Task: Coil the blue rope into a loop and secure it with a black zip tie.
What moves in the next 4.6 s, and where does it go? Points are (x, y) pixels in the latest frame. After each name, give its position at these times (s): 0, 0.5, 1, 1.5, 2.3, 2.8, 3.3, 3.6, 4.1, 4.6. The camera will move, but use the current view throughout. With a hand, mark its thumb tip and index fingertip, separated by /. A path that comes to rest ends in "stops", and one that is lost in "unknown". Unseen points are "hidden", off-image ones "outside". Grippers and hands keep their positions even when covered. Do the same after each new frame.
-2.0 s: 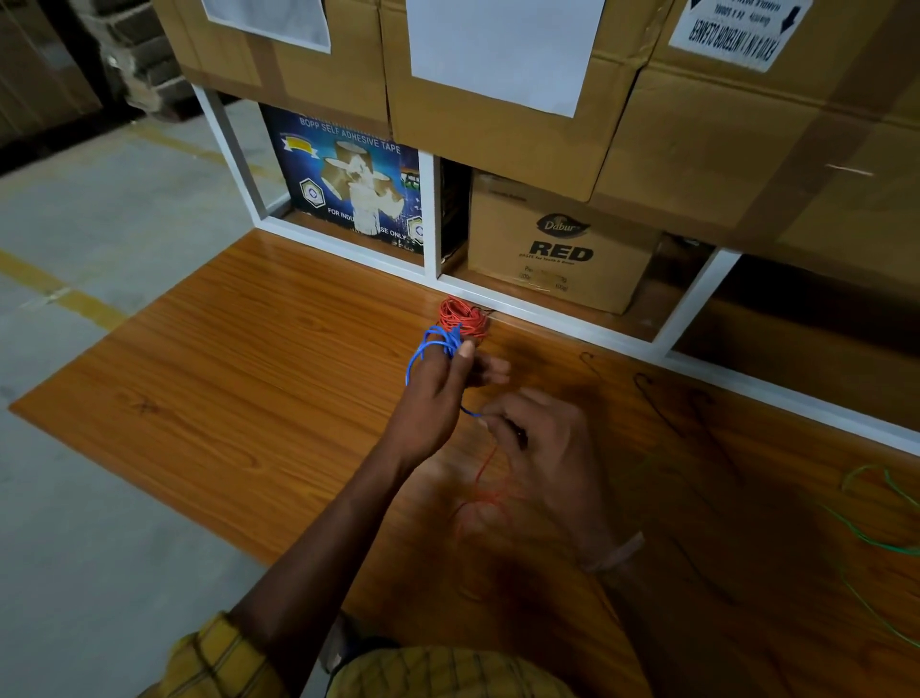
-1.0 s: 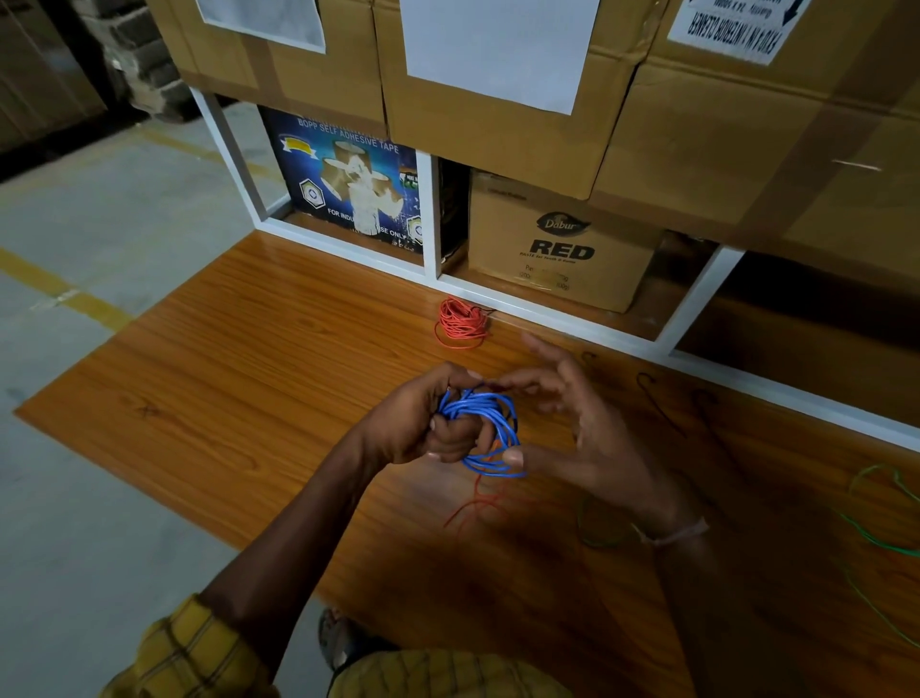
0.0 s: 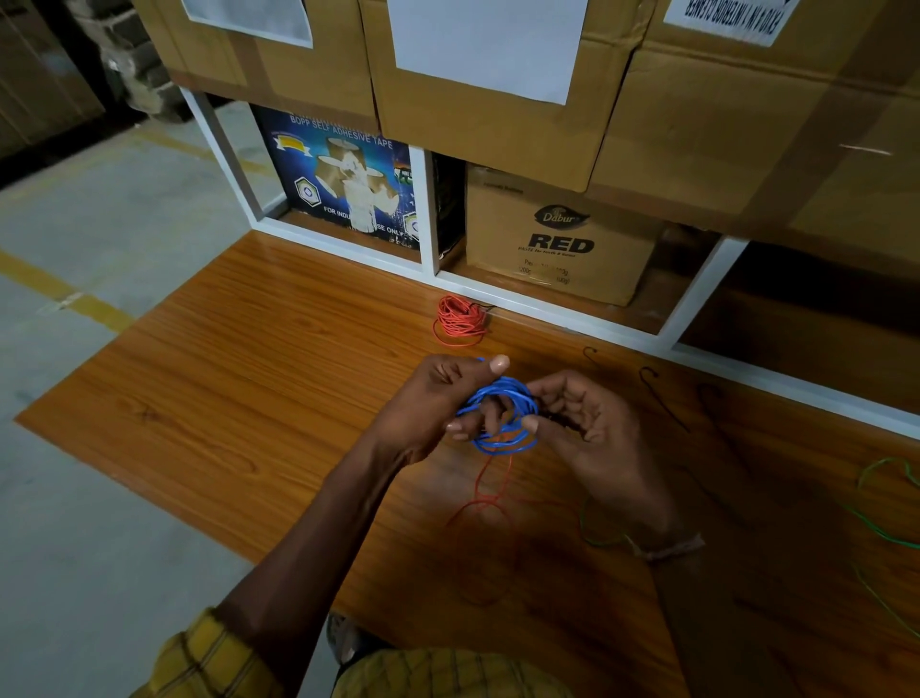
blue rope: (503, 412) (506, 404) (508, 409) (487, 407) (496, 423) (505, 392) (504, 386) (490, 379) (487, 377) (493, 384)
black zip tie: (592, 355) (592, 355) (592, 355) (592, 355) (592, 355) (592, 355) (592, 355) (592, 355) (589, 357) (534, 366)
left hand: (502, 363)/(502, 415) (489, 367)/(498, 409) (507, 368)/(479, 414) (442, 318)/(468, 347) (501, 334)/(491, 360) (501, 347)/(508, 357) (508, 341)/(509, 361) (484, 341)/(484, 362) (476, 339)/(476, 363) (484, 342)/(486, 364)
right hand: (526, 421)/(527, 396) (533, 422)/(540, 355) (523, 425)/(522, 342) (499, 424)/(493, 394) (511, 391)/(521, 415) (523, 368)/(516, 387) (522, 363)/(520, 383) (594, 363)/(596, 372) (594, 364)/(605, 366) (544, 365)/(535, 360)

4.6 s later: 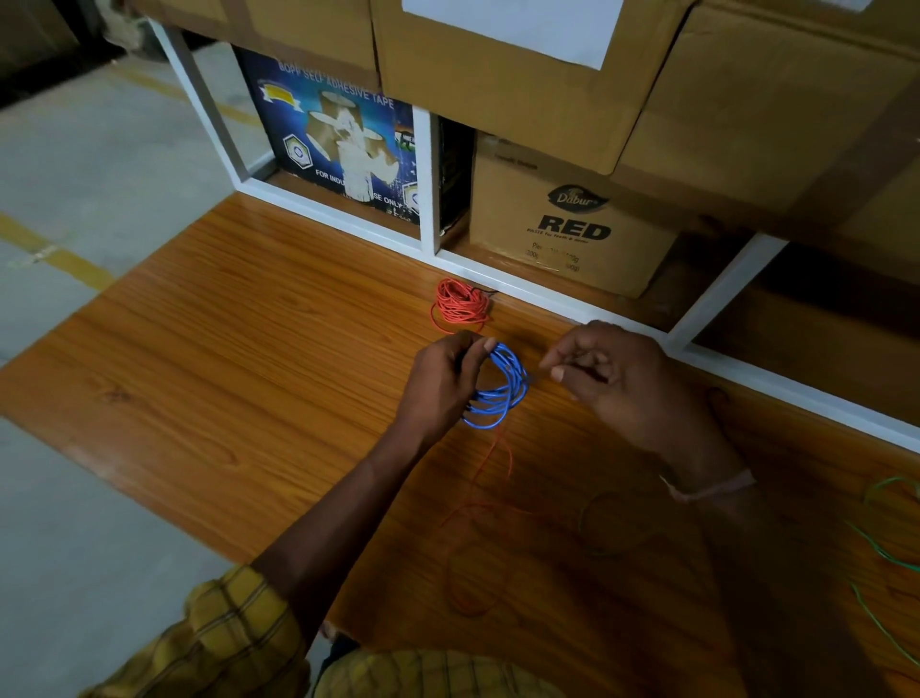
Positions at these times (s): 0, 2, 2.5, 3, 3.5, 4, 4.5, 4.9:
blue rope: (496, 386) (532, 390) (546, 388) (538, 389) (547, 400) (556, 396) stops
black zip tie: (543, 373) hidden hidden (545, 354) (556, 351) (550, 341) (546, 332) (547, 328)
left hand: (489, 339)/(489, 364) (531, 343)/(531, 342) (536, 329)/(533, 364) (525, 335)/(526, 342) (543, 337)/(546, 344) (533, 341)/(536, 354) (529, 330)/(543, 344) (528, 328)/(544, 342)

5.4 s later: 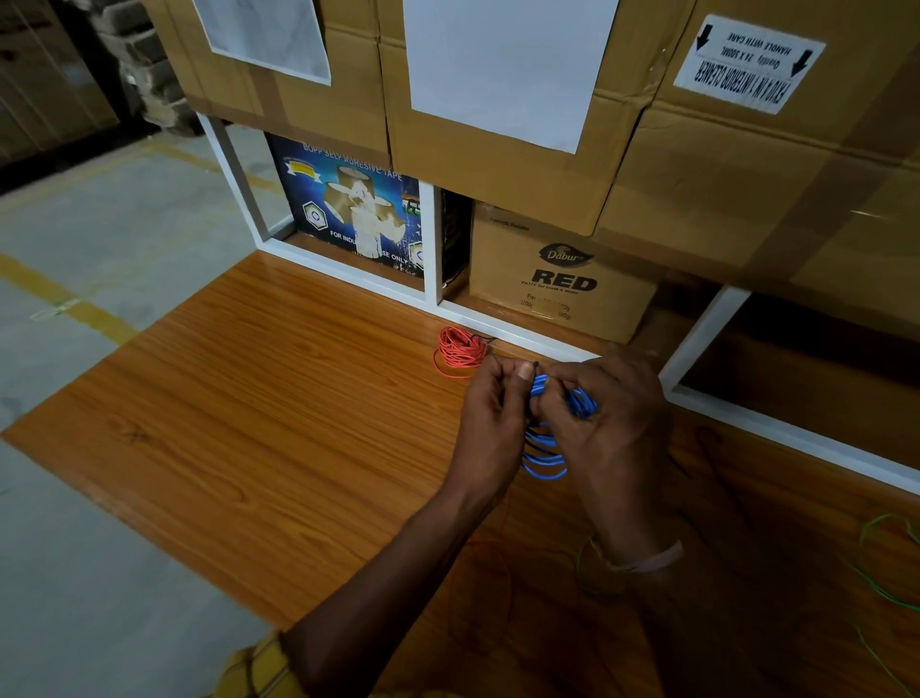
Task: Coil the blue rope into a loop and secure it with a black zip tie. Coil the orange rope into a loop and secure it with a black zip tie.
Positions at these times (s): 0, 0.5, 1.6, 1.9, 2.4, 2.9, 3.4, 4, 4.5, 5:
blue rope: (549, 426) (546, 434) (529, 459) (536, 454) (532, 441) (522, 396) (525, 381) (530, 374) stops
black zip tie: (538, 368) (545, 375) (547, 410) (551, 400) (549, 395) (511, 351) stops
orange rope: (482, 568) (482, 568) (482, 568) (482, 568) (482, 568) (482, 568) (482, 568) (482, 568) (477, 555) (461, 515)
left hand: (521, 369)/(530, 382) (529, 374)/(530, 391) (531, 406)/(529, 414) (530, 397)/(525, 403) (536, 394)/(525, 396) (503, 385)/(508, 375) (491, 394)/(488, 385) (448, 498)/(452, 489) (464, 592)/(454, 588) (431, 495)/(451, 521)
right hand: (557, 382)/(552, 377) (562, 386)/(565, 373) (569, 400)/(566, 401) (575, 387)/(573, 393) (577, 381)/(576, 380) (536, 402)/(548, 391) (543, 374)/(547, 378) (525, 484)/(525, 491) (509, 537)/(508, 541) (544, 512)/(539, 512)

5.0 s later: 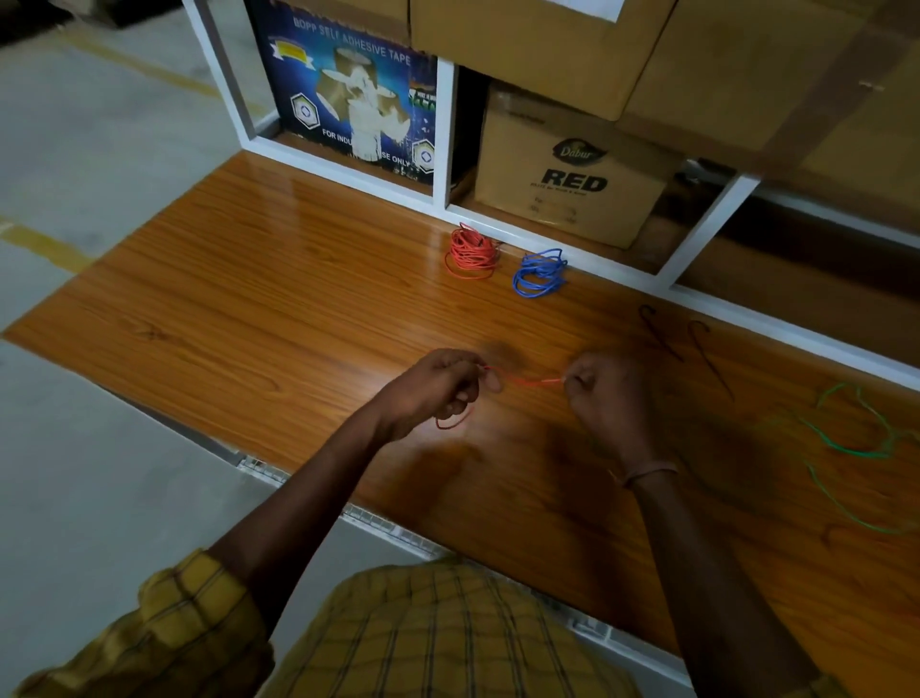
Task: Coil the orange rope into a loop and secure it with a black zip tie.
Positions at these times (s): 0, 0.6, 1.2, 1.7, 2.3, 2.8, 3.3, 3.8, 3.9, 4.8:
orange rope: (496, 386) (529, 344) (525, 347) (539, 362) (533, 347) (563, 328) (525, 338) (519, 344) (523, 343) (548, 309)
left hand: (470, 367)/(489, 390) (533, 332)/(551, 337) (523, 287)/(534, 265) (539, 293)/(527, 252) (547, 330)/(560, 310) (537, 328)/(549, 351) (522, 266)/(543, 266) (507, 269)/(530, 277) (508, 268)/(551, 275) (561, 318)/(561, 327)
right hand: (569, 382)/(565, 382) (591, 333)/(578, 348) (547, 402)/(535, 387) (551, 423)/(527, 389) (567, 377)/(566, 403) (602, 344)/(587, 347) (533, 422)/(530, 406) (550, 378)/(540, 397) (554, 376)/(541, 396) (621, 371)/(609, 385)

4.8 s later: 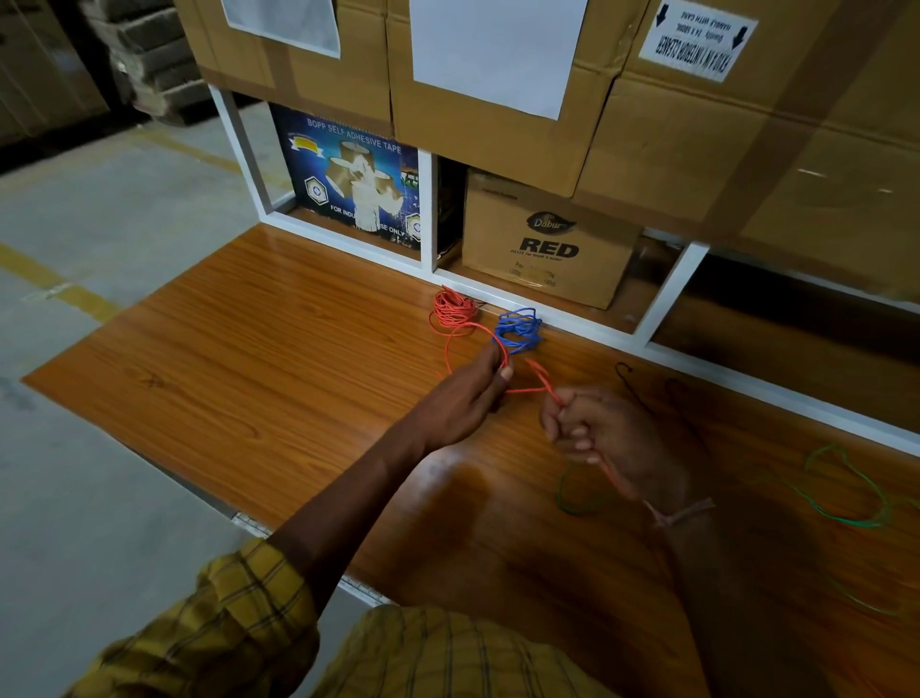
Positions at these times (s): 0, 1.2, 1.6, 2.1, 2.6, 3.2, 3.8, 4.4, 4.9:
orange rope: (499, 363) (493, 373) (454, 348) (509, 394) (532, 384) (600, 433) (573, 385) (576, 423) (569, 389)
left hand: (511, 371)/(510, 380) (470, 350)/(487, 358) (476, 342)/(479, 347) (498, 388)/(520, 416) (535, 363)/(572, 352) (585, 416)/(601, 444) (582, 359)/(611, 364) (574, 408)/(586, 427) (573, 363)/(608, 363)
right hand: (558, 422)/(545, 435) (549, 361)/(562, 373) (487, 443)/(494, 464) (625, 298)/(583, 318) (513, 447)/(521, 485) (773, 364)/(721, 382) (564, 465)/(573, 507) (719, 322)/(679, 343) (568, 440)/(569, 472)

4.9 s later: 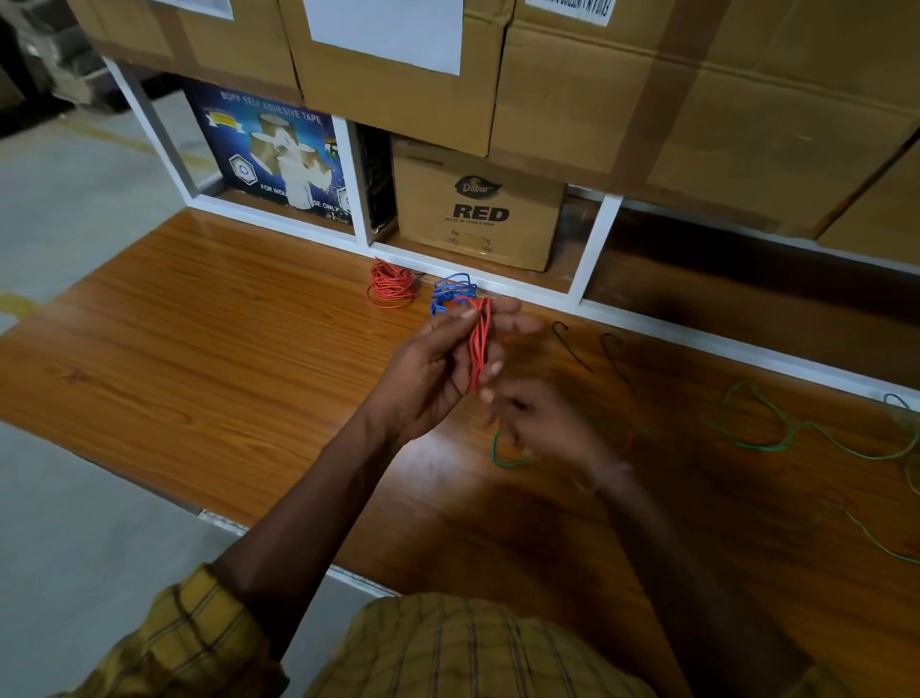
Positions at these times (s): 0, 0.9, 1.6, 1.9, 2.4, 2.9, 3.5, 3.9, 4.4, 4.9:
orange rope: (480, 343) (502, 364) (478, 343) (495, 364) (465, 309) (483, 361) (465, 332) (461, 351) (469, 370) (455, 322)
left hand: (475, 314)/(512, 313) (505, 352)/(541, 364) (483, 334)/(494, 347) (497, 347)/(525, 363) (472, 293)/(491, 299) (488, 351)/(502, 367) (466, 305)/(498, 313) (468, 340)/(481, 345) (472, 346)/(507, 365) (452, 292)/(480, 299)
right hand: (487, 393)/(490, 423) (557, 300)/(555, 326) (516, 357)/(516, 379) (571, 267)/(556, 293) (464, 426)/(462, 448) (568, 275)/(554, 298) (463, 400)/(454, 428) (489, 394)/(488, 409) (510, 321)/(518, 331) (439, 443)/(443, 452)

